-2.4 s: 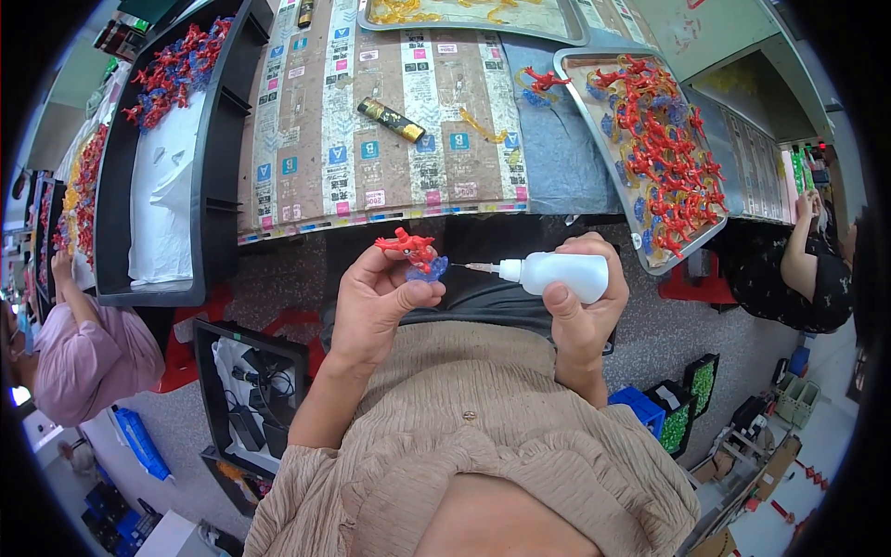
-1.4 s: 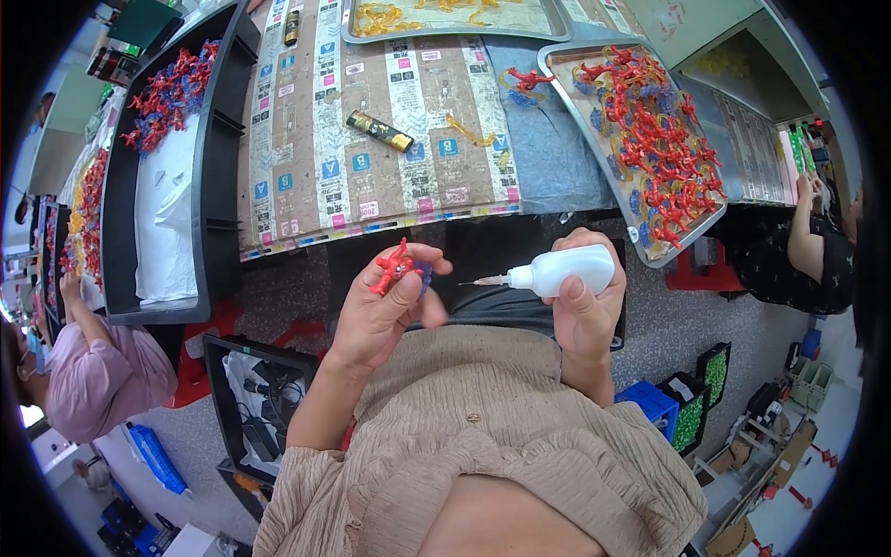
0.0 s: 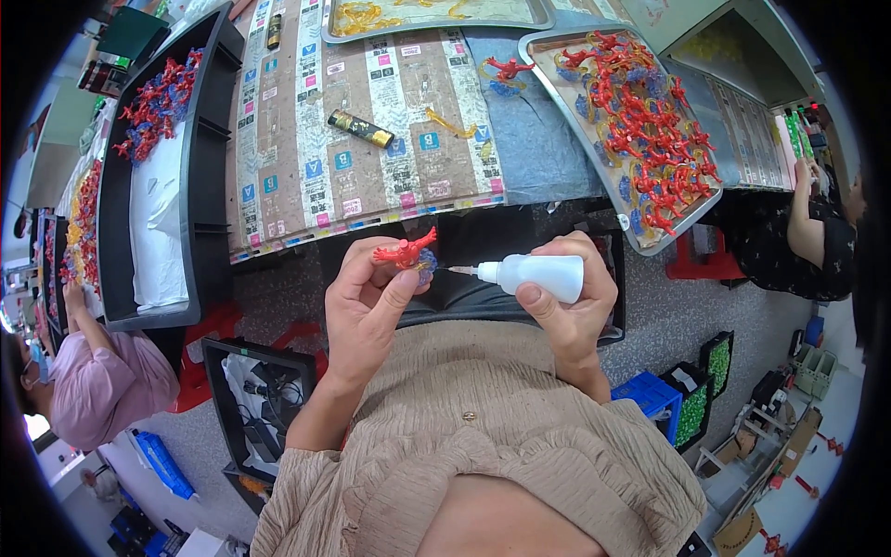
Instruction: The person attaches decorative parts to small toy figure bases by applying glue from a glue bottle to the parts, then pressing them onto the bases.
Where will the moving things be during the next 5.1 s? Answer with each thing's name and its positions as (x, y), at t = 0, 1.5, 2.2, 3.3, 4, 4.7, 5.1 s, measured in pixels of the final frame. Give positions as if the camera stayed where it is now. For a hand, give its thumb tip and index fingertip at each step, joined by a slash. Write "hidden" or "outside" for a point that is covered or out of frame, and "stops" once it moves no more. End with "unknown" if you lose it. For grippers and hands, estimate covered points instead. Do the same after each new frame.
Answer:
red toy figure on blue base: (412, 258) (414, 253) (426, 259) (419, 256) (395, 256) (355, 262) (360, 267)
white glue bottle: (537, 276) (536, 275) (524, 276) (516, 274) (509, 243) (376, 163) (376, 163)
left hand: (414, 272)/(413, 251) (420, 280)/(421, 250) (429, 289)/(427, 265) (418, 281)/(409, 247) (399, 285)/(387, 251) (368, 295)/(357, 247) (375, 302)/(364, 258)
right hand: (519, 291)/(540, 254) (520, 290)/(538, 254) (501, 292)/(527, 254) (490, 286)/(523, 252) (479, 254)/(513, 222) (408, 144)/(405, 104) outside

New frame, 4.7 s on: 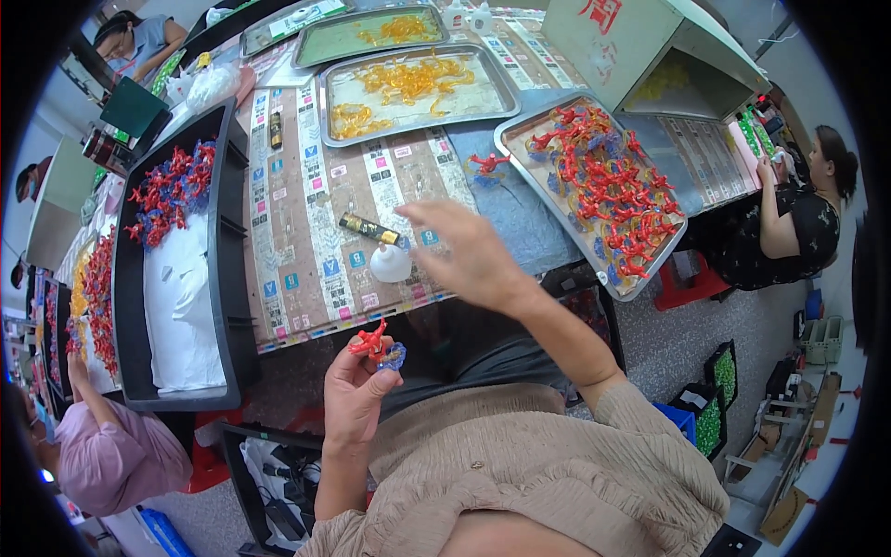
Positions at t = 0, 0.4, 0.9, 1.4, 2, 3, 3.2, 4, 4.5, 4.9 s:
red toy figure on blue base: (377, 347) (382, 351) (379, 353) (406, 347) (431, 346) (441, 349) (442, 348) (454, 354) (460, 352) (461, 350)
curved translucent yellow part: hidden hidden (423, 65) (432, 325) (431, 346) (429, 355) (428, 353) (439, 365) (449, 363) (449, 362)
left hand: (394, 374)/(377, 334) (399, 380)/(384, 342) (395, 379)/(380, 342) (422, 379)/(408, 334) (449, 382)/(435, 345) (455, 379)/(446, 348) (456, 381)/(447, 348) (471, 388)/(461, 356) (479, 385)/(467, 356) (478, 375)/(468, 350)
right hand: (413, 241)/(408, 207) (457, 86)/(444, 85) (438, 87)/(438, 89) (455, 344)/(445, 329) (469, 354)/(452, 339) (467, 360)/(458, 350) (466, 362)/(460, 351) (477, 369)/(474, 358) (481, 364)/(481, 354) (479, 360)/(481, 353)

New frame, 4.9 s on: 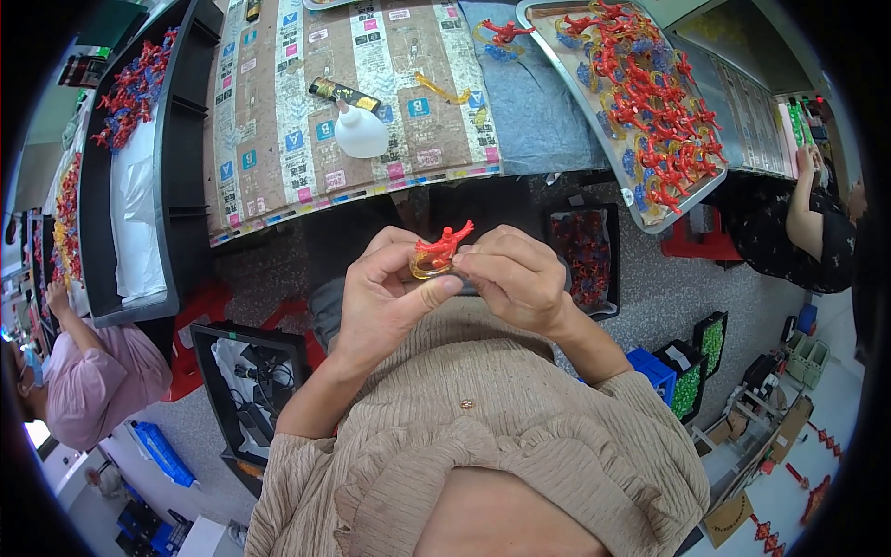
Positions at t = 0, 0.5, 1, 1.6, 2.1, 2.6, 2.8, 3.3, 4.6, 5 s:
red toy figure on blue base: (441, 252) (442, 238) (439, 227) (447, 201) (476, 190) (478, 193) (478, 192) (465, 217) (467, 222) (466, 224)
curved translucent yellow part: (425, 265) (411, 238) (428, 235) (444, 216) hidden hidden hidden (468, 235) stops
left hand: (458, 287)/(451, 253) (432, 249)/(446, 242) (445, 249)/(433, 225) (440, 224)/(433, 207) (465, 209)/(455, 209) (464, 216)/(458, 214) (465, 213)/(458, 212) (458, 243)/(450, 213) (460, 250)/(453, 222) (460, 251)/(451, 224)
right hand: (463, 267)/(465, 259) (464, 261)/(458, 246) (449, 249)/(455, 231) (447, 226)/(453, 220) (490, 198)/(495, 204) (495, 199)/(502, 210) (494, 197)/(503, 208) (470, 246)/(441, 194) (471, 249)/(442, 217) (472, 253)/(440, 216)

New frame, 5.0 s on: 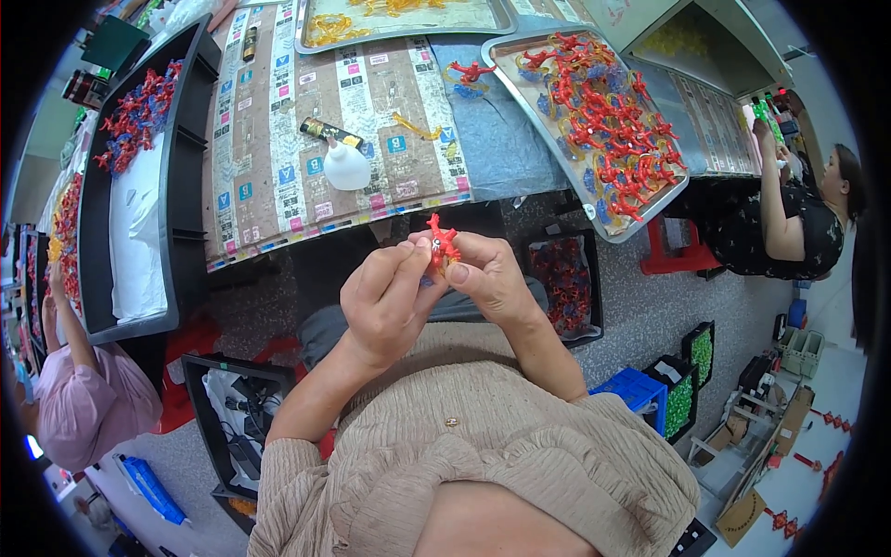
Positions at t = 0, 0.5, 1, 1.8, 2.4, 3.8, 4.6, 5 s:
red toy figure on blue base: (441, 246) (421, 239) (435, 237) (446, 258) (587, 193) hidden hidden hidden
curved translucent yellow part: (444, 259) (399, 243) (412, 235) (427, 266) (580, 177) hidden hidden hidden
red toy figure on blue base: hidden hidden hidden hidden hidden hidden (142, 163) (366, 253)
left hand: (437, 272)/(427, 246) (419, 252)/(417, 238) (413, 243)/(434, 241) (437, 281)/(447, 251) (451, 287)/(461, 263) (135, 152)/(134, 144) (149, 174)/(145, 150) (366, 284)/(360, 249)
right hand: (447, 270)/(419, 241) (446, 256)/(436, 242) (461, 253)/(458, 255) (470, 274)/(471, 261) (607, 206)/(613, 191) (637, 203)/(637, 189) (472, 263)/(466, 242) (392, 271)/(380, 219)

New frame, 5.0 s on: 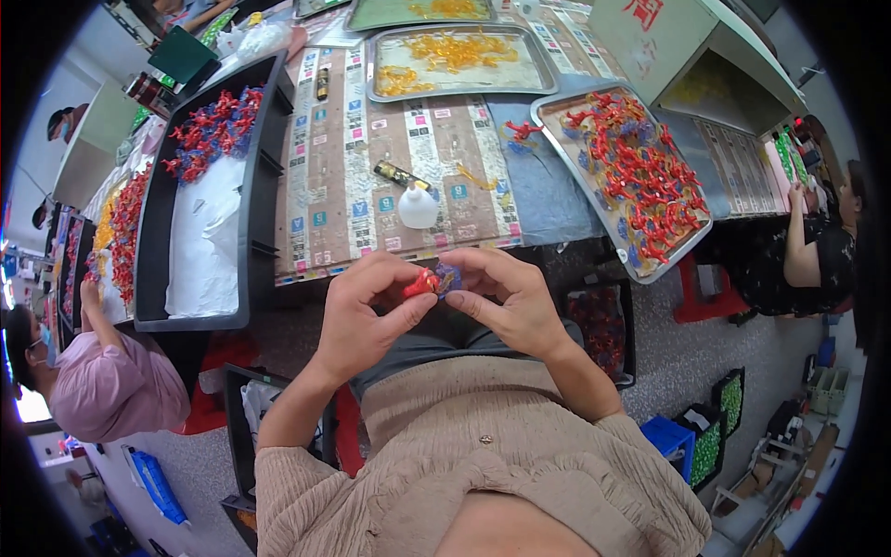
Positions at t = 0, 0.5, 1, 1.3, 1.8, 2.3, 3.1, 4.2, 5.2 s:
white glue bottle: (418, 206) (418, 206) (443, 219) (521, 274) (532, 289) (531, 289) (533, 292) (523, 300) (497, 223)
red toy figure on blue base: (433, 283) (403, 275) (386, 276) (409, 276) (428, 280) (428, 281) (432, 281) (433, 293) (420, 282)
left hand: (431, 309)/(428, 279) (411, 288)/(413, 265) (398, 302)/(389, 266) (417, 301)/(408, 263) (434, 306)/(430, 270) (434, 306)/(431, 273) (425, 301)/(436, 281) (449, 310)/(430, 301) (426, 304)/(420, 287)
right hand: (454, 300)/(447, 255) (460, 253)/(471, 214) (436, 237)/(446, 200) (509, 289)/(523, 255) (517, 305)/(539, 270) (515, 305)/(536, 273) (525, 304)/(540, 277) (504, 318)/(531, 283) (480, 238)/(500, 211)

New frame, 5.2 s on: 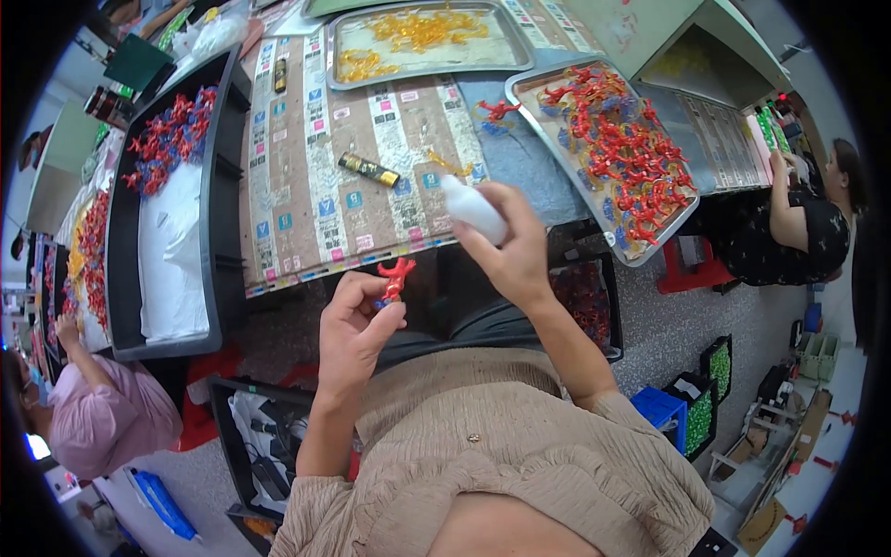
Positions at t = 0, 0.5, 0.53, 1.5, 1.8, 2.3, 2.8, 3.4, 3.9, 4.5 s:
white glue bottle: (473, 212) (425, 187) stops
red toy figure on blue base: (394, 281) (383, 279) (385, 279) (393, 285) (393, 293) (405, 288) (416, 274) (419, 272) (419, 276) (451, 288)
curved translucent yellow part: hidden hidden hidden hidden (453, 26) (443, 9) (471, 163) (484, 152) (476, 227) (453, 277)
left hand: (403, 304)/(395, 286) (385, 307)/(386, 270) (386, 306)/(387, 269) (394, 314)/(394, 280) (396, 321)/(398, 288) (404, 317)/(408, 284) (415, 303)/(420, 272) (420, 300)/(425, 269) (420, 305)/(422, 270) (456, 322)/(454, 287)
right hand: (455, 229)/(475, 198) (460, 162)/(446, 133) (463, 144)/(447, 119) (453, 15)/(445, 16) (472, 28)/(470, 34) (464, 20)/(458, 19) (493, 173)/(484, 164) (507, 172)/(500, 159) (488, 231)/(475, 219) (478, 293)/(472, 273)

